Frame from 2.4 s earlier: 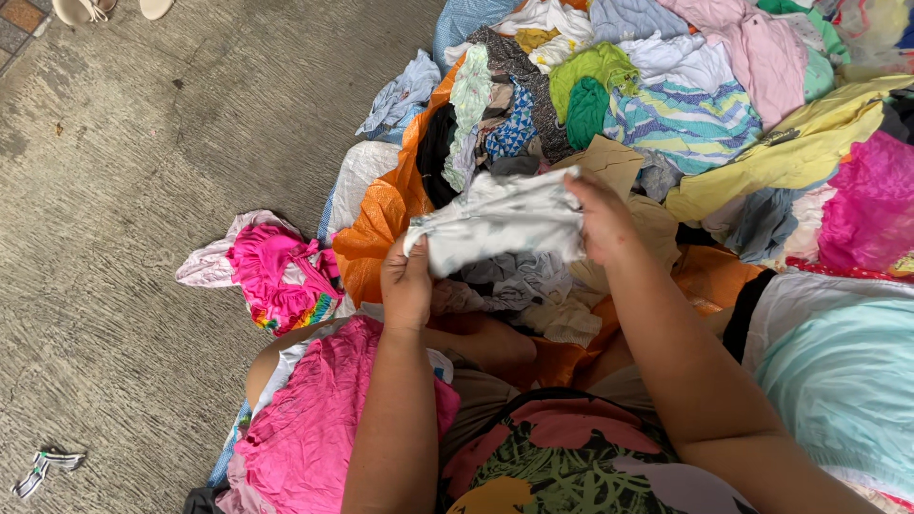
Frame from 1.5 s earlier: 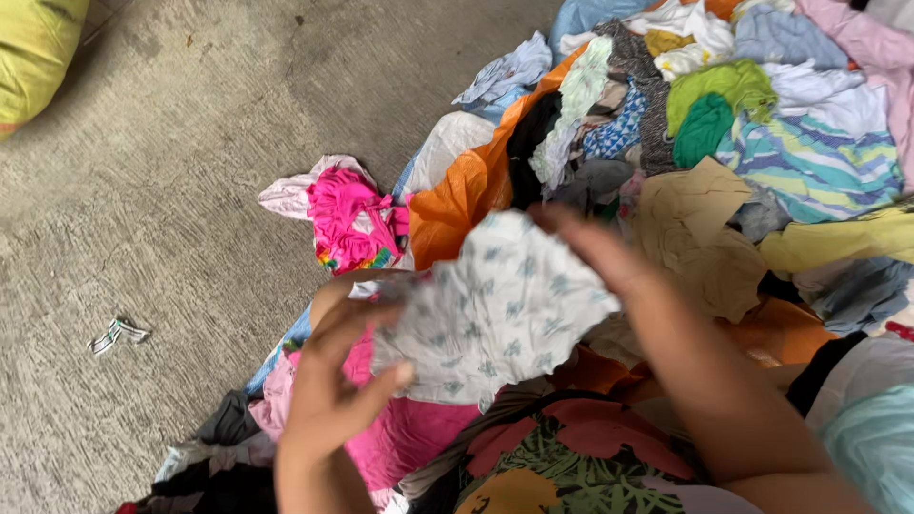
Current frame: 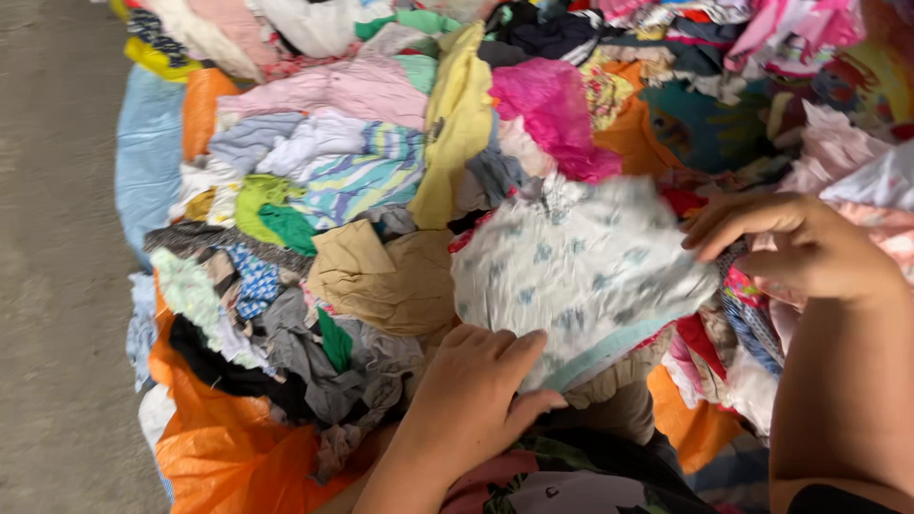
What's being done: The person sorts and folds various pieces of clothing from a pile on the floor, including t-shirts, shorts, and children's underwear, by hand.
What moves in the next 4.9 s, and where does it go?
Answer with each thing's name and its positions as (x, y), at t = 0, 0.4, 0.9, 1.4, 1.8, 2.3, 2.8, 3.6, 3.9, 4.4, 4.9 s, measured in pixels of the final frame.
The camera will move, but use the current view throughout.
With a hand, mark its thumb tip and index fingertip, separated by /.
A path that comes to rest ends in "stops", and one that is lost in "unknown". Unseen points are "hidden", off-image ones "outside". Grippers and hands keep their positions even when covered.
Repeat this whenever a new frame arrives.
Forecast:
white garment with blue print: (578, 274) (577, 280) (521, 315) stops
beige shorts: (383, 278) (383, 278) (383, 278) (344, 321) (243, 429) (280, 411) (225, 399) (216, 374) (197, 366) (128, 368) (307, 330)
left hand: (555, 390)/(542, 350) (520, 318)/(503, 266) (358, 401)/(333, 391) (289, 425)/(331, 416) (253, 435)/(227, 422) (261, 493)/(198, 475) (158, 438)/(118, 453) (142, 476)/(142, 435) outside/(62, 499) outside (350, 435)/(345, 418)
right hand: (735, 267)/(699, 266) (601, 242)/(597, 197) (419, 234)/(413, 197) (292, 344)/(282, 331) (280, 480)/(248, 461) (283, 349)/(237, 304) (226, 323)/(199, 309) (285, 287)/(287, 274) (278, 209)/(264, 196) (248, 199)/(237, 178) (406, 308)/(394, 281)

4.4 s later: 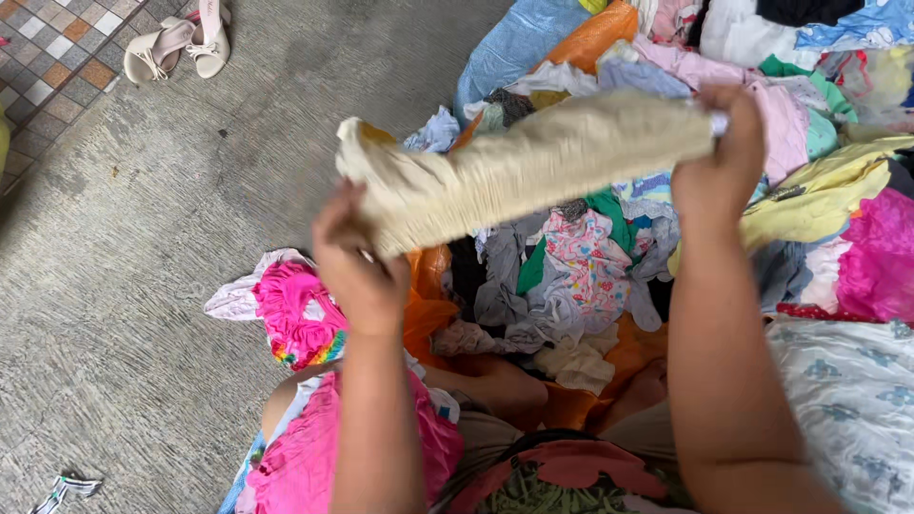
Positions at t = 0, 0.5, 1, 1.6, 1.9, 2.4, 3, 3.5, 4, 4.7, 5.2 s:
beige shorts: (521, 168) (526, 246) (563, 267) (539, 238) (538, 250) (539, 250) (565, 258) (496, 265) (507, 315) (444, 313) (508, 307)
left hand: (375, 240)/(370, 238) (495, 342)/(497, 328) (519, 361)/(500, 344) (452, 211)/(425, 207) (457, 248)/(450, 246) (457, 250)/(453, 238) (511, 261)/(493, 250) (507, 310)/(478, 283) (496, 289)/(496, 299) (495, 334)/(482, 328) (525, 342)/(513, 327)
right hand: (684, 126)/(700, 106) (619, 300)/(628, 273) (662, 252)/(633, 234) (637, 139)/(661, 123) (627, 235)/(641, 239) (610, 239)/(625, 239) (658, 147)/(678, 113) (505, 248)/(501, 239) (496, 255)/(495, 266) (475, 327)/(466, 313) (494, 333)/(482, 320)

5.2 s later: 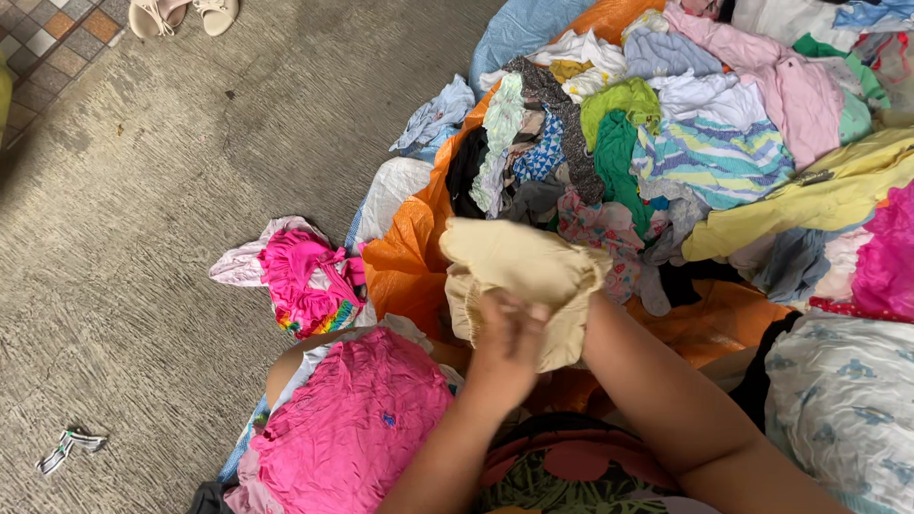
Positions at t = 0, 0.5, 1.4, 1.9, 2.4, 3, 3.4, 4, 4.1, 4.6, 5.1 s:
beige shorts: (521, 283) (527, 293) (505, 268) (565, 227) (540, 188) (533, 230) (536, 199) (584, 208) (609, 200) outside outside
left hand: (539, 317)/(525, 302) (453, 277)/(450, 275) (488, 269)/(498, 269) (504, 250)/(502, 248) (439, 202)/(428, 205) (474, 228)/(455, 236) (423, 196)/(438, 199) (478, 209)/(447, 186) (510, 210)/(486, 180) outside (859, 430)/(849, 319)
right hand: (504, 310)/(492, 296) (540, 318)/(524, 305) (532, 282)/(514, 225) (644, 157)/(621, 164) (661, 145)/(636, 163) (584, 181)/(578, 169) (653, 154)/(635, 151) (652, 152)/(649, 119) (696, 143)/(683, 127) outside outside

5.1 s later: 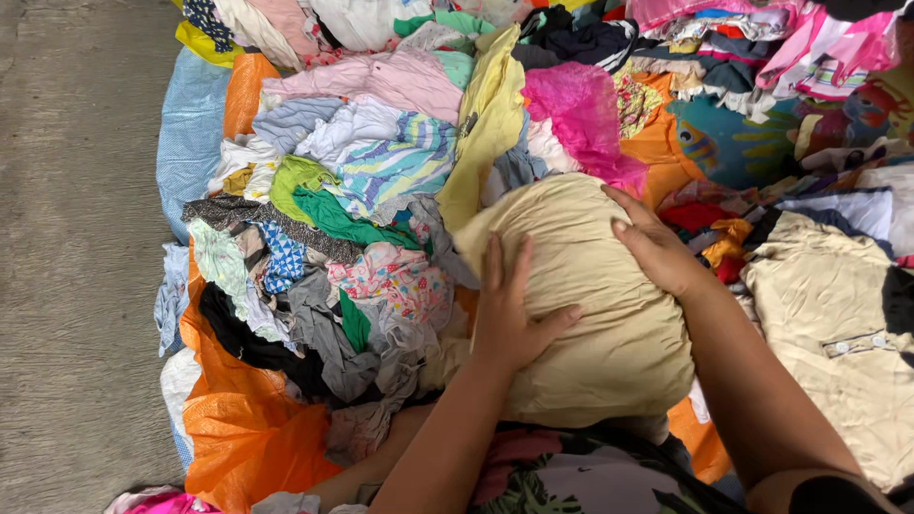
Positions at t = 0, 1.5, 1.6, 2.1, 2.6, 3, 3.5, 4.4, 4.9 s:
beige shorts: (586, 300) (431, 381) stops
pink heart-print skirt: (393, 283) (346, 329) (327, 336) (310, 295) (324, 324) (296, 366) (278, 365) (266, 368) (254, 431)
left hand: (587, 319)/(532, 241) (243, 367)/(259, 368) (228, 372)/(230, 371) (243, 389)/(201, 410) (236, 442)/(198, 380) (159, 483)/(176, 460) outside/(122, 511) outside/(161, 503) outside
right hand: (614, 231)/(603, 197) (291, 296)/(276, 276) (273, 301)/(262, 285) (321, 209)/(320, 200) (316, 283)/(319, 242) (335, 300)/(317, 258) (312, 292)/(300, 275) (319, 358)/(271, 315) (196, 399)/(167, 402)

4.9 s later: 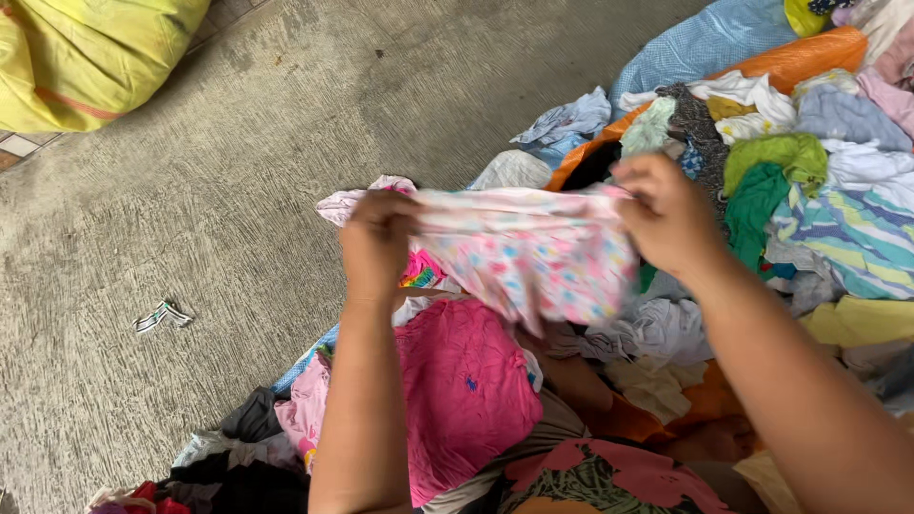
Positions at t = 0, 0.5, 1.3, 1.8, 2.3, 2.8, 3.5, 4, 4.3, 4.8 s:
pink heart-print skirt: (521, 250) (375, 195) stops
white, neon yellow and grey t-shirt: hidden (629, 247) (654, 259) (624, 297) (561, 308) (613, 235) (691, 257) (724, 184) (772, 178) (715, 201)
left hand: (398, 234)/(420, 226) (462, 324)/(465, 300) (564, 248)/(568, 268) (609, 356)/(640, 336) (577, 328)/(584, 319) (618, 285)/(628, 268) (552, 252)/(557, 238) (579, 142)/(563, 131) (564, 150)/(579, 152) (568, 96)/(562, 66)
right hand: (626, 209)/(614, 190) (566, 289)/(562, 282) (570, 344)/(551, 312) (643, 284)/(629, 297) (619, 325)/(608, 293) (621, 287)/(623, 276) (806, 222)/(816, 203) outside outside outside

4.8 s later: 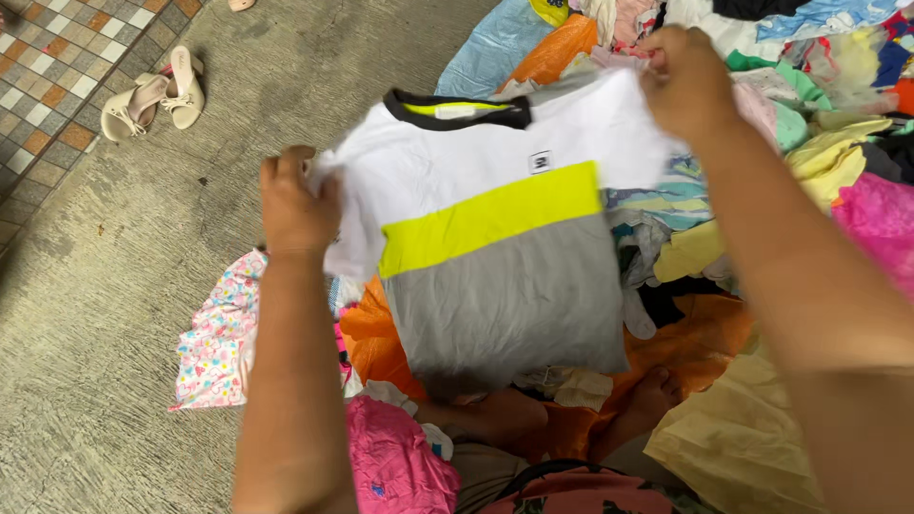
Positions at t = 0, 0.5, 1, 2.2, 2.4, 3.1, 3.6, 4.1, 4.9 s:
white, neon yellow and grey t-shirt: (493, 236) (491, 247) (486, 236) outside outside (368, 490) (376, 453) (347, 435) (347, 435)
beige plaid garment: hidden hidden hidden (480, 282) (480, 282) (480, 282) (477, 256) (519, 225) (523, 277)
left hand: (338, 188)/(318, 166) (426, 290)/(402, 292) (394, 268)/(399, 273) outside outside (373, 495)/(297, 486) (392, 482)/(320, 467) (469, 352)/(433, 305) (488, 279)/(471, 255)
right hand: (644, 87)/(638, 63) (551, 267)/(571, 250) (579, 217)/(591, 221) (516, 427)/(490, 465) (454, 396)/(450, 402) (563, 345)/(543, 313) (461, 278)/(487, 266) (556, 209)/(553, 192) (589, 196)/(575, 164)

